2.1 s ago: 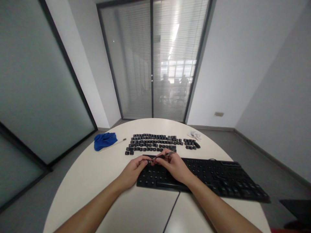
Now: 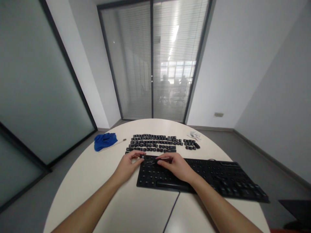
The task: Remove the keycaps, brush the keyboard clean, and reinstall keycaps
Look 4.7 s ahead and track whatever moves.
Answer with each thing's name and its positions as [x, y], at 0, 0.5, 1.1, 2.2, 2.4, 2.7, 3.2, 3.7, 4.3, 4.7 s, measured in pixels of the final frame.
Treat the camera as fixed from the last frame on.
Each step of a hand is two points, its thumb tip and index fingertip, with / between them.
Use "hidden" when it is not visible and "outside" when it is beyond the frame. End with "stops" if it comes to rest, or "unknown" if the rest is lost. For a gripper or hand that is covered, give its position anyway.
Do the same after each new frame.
wire keycap puller: [159, 159] [161, 159] [163, 156] [170, 165] [170, 166] [168, 162] [169, 167] [170, 162] [171, 163] [169, 170]
small black keycap: [142, 157] [137, 153] stops
left hand: [144, 158]/[145, 154] [137, 155]/[140, 151] [136, 154]/[138, 153] [150, 192]/[158, 174] [152, 193]/[157, 174] [154, 191]/[157, 174] stops
right hand: [157, 162]/[155, 160] [160, 160]/[160, 158] [163, 157]/[162, 155] [166, 162]/[168, 167] [166, 162]/[170, 167] [166, 156]/[164, 157] [168, 160]/[162, 161] [167, 155]/[168, 161] [170, 166]/[167, 166] [161, 166]/[167, 170]

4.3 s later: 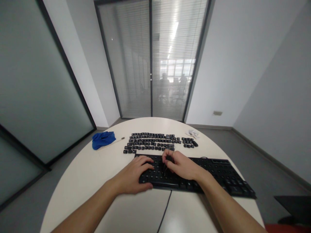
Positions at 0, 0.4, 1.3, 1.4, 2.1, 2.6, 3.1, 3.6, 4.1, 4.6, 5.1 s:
wire keycap puller: [168, 161] [165, 167] [163, 171] [163, 171] [163, 172] [164, 170] [161, 177] [162, 174] [163, 171] [164, 168] [165, 167]
left hand: [150, 187]/[155, 171] [150, 187]/[155, 171] [149, 186]/[154, 171] [150, 187]/[155, 171] [150, 186]/[157, 175] [150, 187]/[157, 173] [151, 185]/[156, 175] [151, 187]/[157, 175] [152, 186]/[157, 175] [154, 182]/[156, 180] [155, 185]/[155, 180]
right hand: [167, 164]/[163, 164] [157, 163]/[163, 168] [153, 176]/[163, 181] [155, 174]/[165, 180] [157, 176]/[165, 183] [156, 168]/[162, 177] [155, 185]/[162, 184] [157, 186]/[160, 183] [157, 185]/[160, 182] [156, 179]/[161, 175] [157, 175]/[163, 172]

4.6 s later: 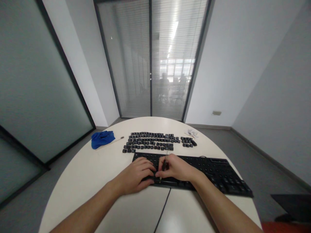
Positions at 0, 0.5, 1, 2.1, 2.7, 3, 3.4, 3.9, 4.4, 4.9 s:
wire keycap puller: [163, 167] [164, 166] [162, 175] [163, 171] [164, 165] [164, 165] [163, 164] [164, 164] [163, 162] [162, 161]
right hand: [155, 178]/[160, 173] [156, 174]/[162, 171] [156, 192]/[158, 184] [158, 164]/[162, 176] [159, 153]/[162, 168] [159, 152]/[163, 169] [157, 152]/[160, 160] [159, 155]/[162, 164] [157, 157]/[158, 151] [159, 156]/[159, 146]

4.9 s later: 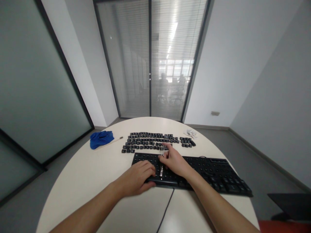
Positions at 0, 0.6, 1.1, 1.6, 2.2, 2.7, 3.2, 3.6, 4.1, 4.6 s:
black keyboard: [186, 173] [186, 173] [187, 173] [185, 176] [185, 176] [185, 176] [185, 176] [185, 176] [185, 176] [178, 181]
wire keycap puller: [162, 161] [162, 161] [164, 162] [165, 160] [167, 156] [169, 151] [169, 150] [169, 153] [171, 153] [172, 155]
black spacebar keycap: [163, 183] [163, 183] [163, 186] [153, 168] [147, 154] [150, 155] [148, 154] [147, 153] [145, 152] [144, 153]
left hand: [154, 184]/[155, 179] [156, 184]/[155, 179] [150, 176]/[152, 179] [148, 169]/[151, 167] [146, 161]/[145, 158] [144, 159]/[147, 156] [141, 155]/[143, 152] [140, 154]/[142, 151] [138, 152]/[141, 150] [157, 196]/[163, 167]
right hand: [159, 156]/[158, 146] [158, 154]/[159, 166] [161, 151]/[160, 162] [163, 146]/[162, 156] [163, 148]/[163, 157] [162, 148]/[165, 154] [163, 146]/[165, 154] [162, 149]/[166, 157] [168, 143]/[168, 156] [170, 141]/[169, 154]

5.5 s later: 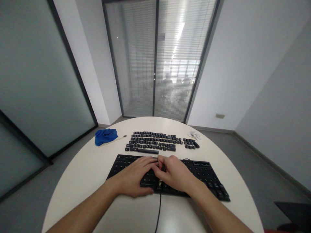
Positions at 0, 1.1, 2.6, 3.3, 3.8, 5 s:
wire keycap puller: [162, 172] [163, 164] [163, 158] [158, 176] [165, 172] [163, 157]
small black keycap: [159, 188] [159, 188] [159, 188] [159, 188] [159, 188] [160, 171]
left hand: [151, 194]/[161, 167] [151, 192]/[160, 163] [151, 166]/[151, 166] [145, 173]/[154, 173] [151, 187]/[160, 180] [156, 181]/[161, 177]
right hand: [155, 166]/[161, 172] [159, 153]/[162, 165] [164, 150]/[161, 155] [157, 180]/[159, 185] [162, 180]/[159, 180] [160, 162]/[159, 166]

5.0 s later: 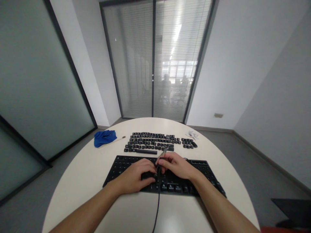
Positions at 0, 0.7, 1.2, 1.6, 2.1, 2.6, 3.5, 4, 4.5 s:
wire keycap puller: [161, 157] [162, 155] [161, 154] [159, 156] [159, 159] [166, 160] [173, 158] stops
small black keycap: [158, 170] [151, 164] [146, 157] [146, 158] [147, 159] [146, 158] [161, 153] stops
left hand: [154, 180]/[159, 177] [150, 168]/[152, 162] [148, 160]/[149, 152] [148, 160]/[149, 157] [148, 158]/[149, 156] [147, 160]/[150, 156] [160, 156]/[163, 154] [160, 154]/[162, 151] [158, 152]/[161, 149]
right hand: [157, 161]/[157, 166] [160, 155]/[160, 155] [161, 154]/[163, 153] [159, 157]/[157, 155] [158, 160]/[156, 158] [165, 161]/[164, 161] [173, 158]/[172, 157] [174, 158]/[172, 158] [175, 157]/[174, 154]

